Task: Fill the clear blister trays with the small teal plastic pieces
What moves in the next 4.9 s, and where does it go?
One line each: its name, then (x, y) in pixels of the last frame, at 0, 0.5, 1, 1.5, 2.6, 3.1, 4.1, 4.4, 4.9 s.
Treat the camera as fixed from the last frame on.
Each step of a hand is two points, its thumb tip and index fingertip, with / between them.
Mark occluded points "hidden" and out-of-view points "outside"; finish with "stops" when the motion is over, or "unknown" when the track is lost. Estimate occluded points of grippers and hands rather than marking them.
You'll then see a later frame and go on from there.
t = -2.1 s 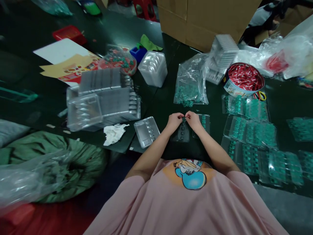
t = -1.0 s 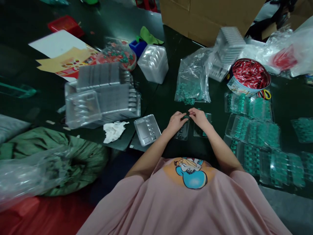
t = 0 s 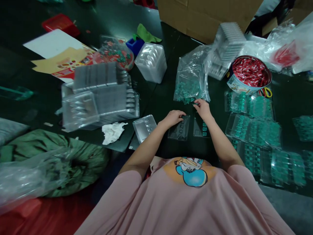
small teal plastic piece: (195, 104) (191, 116) (186, 121) (184, 122) (167, 127) (169, 131) (144, 127) (147, 127) (169, 129)
left hand: (182, 120)/(186, 116) (181, 118)/(186, 111) (187, 123)/(186, 119) (185, 127)/(184, 120) (166, 125)/(164, 120) (171, 133)/(171, 128) (146, 129)/(151, 128) (147, 126)/(152, 125) (169, 130)/(168, 125)
right hand: (195, 106)/(194, 104) (192, 119)/(191, 113) (187, 125)/(187, 121) (186, 127)/(186, 123) (199, 108)/(197, 110) (177, 115)/(175, 117) unknown

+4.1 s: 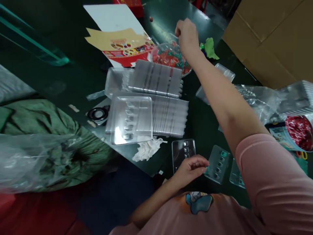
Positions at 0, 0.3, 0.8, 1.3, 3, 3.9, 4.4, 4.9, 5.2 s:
small teal plastic piece: (207, 165) (211, 167) (234, 180) (262, 212) (232, 163) (245, 169) stops
small teal plastic piece: hidden hidden hidden hidden hidden (234, 137) (246, 158) (233, 184) (236, 181)
left hand: (208, 169)/(209, 166) (207, 163)/(208, 160) (223, 172)/(219, 162) (240, 196)/(239, 188) (224, 158)/(226, 156) (228, 143)/(229, 138) (242, 159)/(241, 152) (234, 186)/(228, 182) (237, 185)/(234, 178)

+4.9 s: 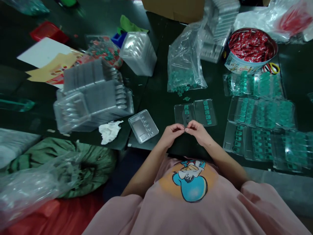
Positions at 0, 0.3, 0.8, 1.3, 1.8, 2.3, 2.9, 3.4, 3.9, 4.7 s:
small teal plastic piece: (185, 129) (189, 126) (188, 115) (188, 115) (187, 115) (187, 116) hidden hidden hidden hidden
small teal plastic piece: hidden hidden hidden (187, 98) (186, 99) (188, 107) (186, 116) (185, 117) (185, 119) (186, 121)
left hand: (185, 130)/(183, 130) (188, 128)/(187, 125) (188, 115)/(189, 114) (189, 117)/(190, 115) (183, 109)/(183, 104) (186, 108)/(187, 106) (186, 118)/(183, 117) (185, 119)/(182, 118) (184, 119)/(182, 117) (187, 122)/(183, 117)
right hand: (185, 129)/(189, 128) (189, 123)/(193, 125) (195, 121)/(196, 122) (195, 107)/(193, 107) (188, 101)/(186, 98) (188, 110)/(187, 106) (187, 118)/(184, 114) (188, 117)/(184, 117) (187, 119)/(186, 118) (188, 121)/(189, 121)

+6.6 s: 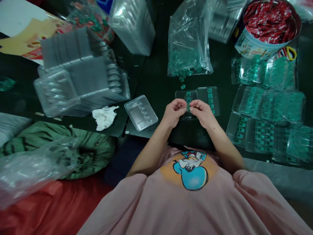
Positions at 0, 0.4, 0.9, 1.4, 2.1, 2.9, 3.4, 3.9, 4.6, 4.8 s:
small teal plastic piece: (188, 109) (188, 108) (188, 108) (187, 107) (186, 108) (141, 65) hidden hidden hidden hidden
left hand: (188, 110)/(185, 105) (188, 110)/(185, 104) (189, 108)/(184, 105) (187, 108)/(184, 103) (186, 111)/(183, 107) (141, 63)/(133, 59) unknown
right hand: (188, 108)/(190, 106) (190, 107)/(195, 106) (189, 108)/(194, 105) (189, 107)/(195, 106) (187, 109)/(195, 108) (185, 106)/(190, 103) (192, 98)/(195, 98) (192, 98)/(194, 97) (181, 88)/(179, 85) (181, 95)/(176, 91)

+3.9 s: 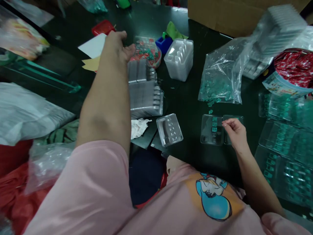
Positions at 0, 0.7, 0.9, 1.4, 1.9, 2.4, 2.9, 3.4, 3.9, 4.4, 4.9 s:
small teal plastic piece: (211, 112) (212, 109) (213, 119) (221, 133) (221, 146) (219, 145) (219, 145) (217, 133) (213, 132) (216, 131) hidden
left hand: (125, 29)/(117, 20) (204, 117)/(202, 114) (211, 117)/(209, 115) (221, 133)/(216, 130) (222, 148)/(216, 143) (220, 146)/(214, 141) (220, 148)/(217, 142) (216, 135)/(216, 133) (210, 133)/(215, 132) (214, 134)/(218, 131) (216, 133)/(219, 132)
right hand: (223, 124)/(225, 123) (211, 112)/(210, 109) (215, 120)/(211, 116) (220, 137)/(222, 129) (220, 149)/(223, 143) (223, 149)/(226, 145) (221, 145)/(225, 143) (221, 134)/(222, 134) (220, 133)/(217, 133) (224, 131)/(220, 131) (210, 104)/(207, 102)

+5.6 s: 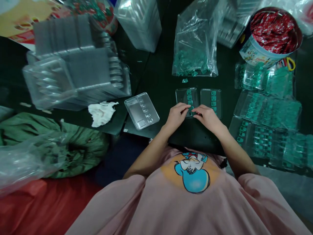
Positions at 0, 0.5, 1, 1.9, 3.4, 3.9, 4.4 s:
clear blister tray: (187, 101) (187, 101) (187, 101) (190, 105) (251, 102) (258, 107) (258, 107)
clear blister tray with teal pieces: (211, 102) (211, 102) (211, 102) (210, 102) (289, 104) (289, 104) hidden
left hand: (189, 110)/(193, 108) (187, 109)/(191, 107) (188, 111)/(191, 109) (196, 118)/(200, 116) (217, 120)/(221, 115) (231, 114)/(232, 102) (215, 122)/(218, 110)
right hand: (195, 116)/(190, 114) (193, 116)/(190, 112) (192, 117)/(190, 112) (215, 105)/(213, 95) (264, 106)/(271, 95) (274, 106)/(278, 97) (229, 104)/(232, 95)

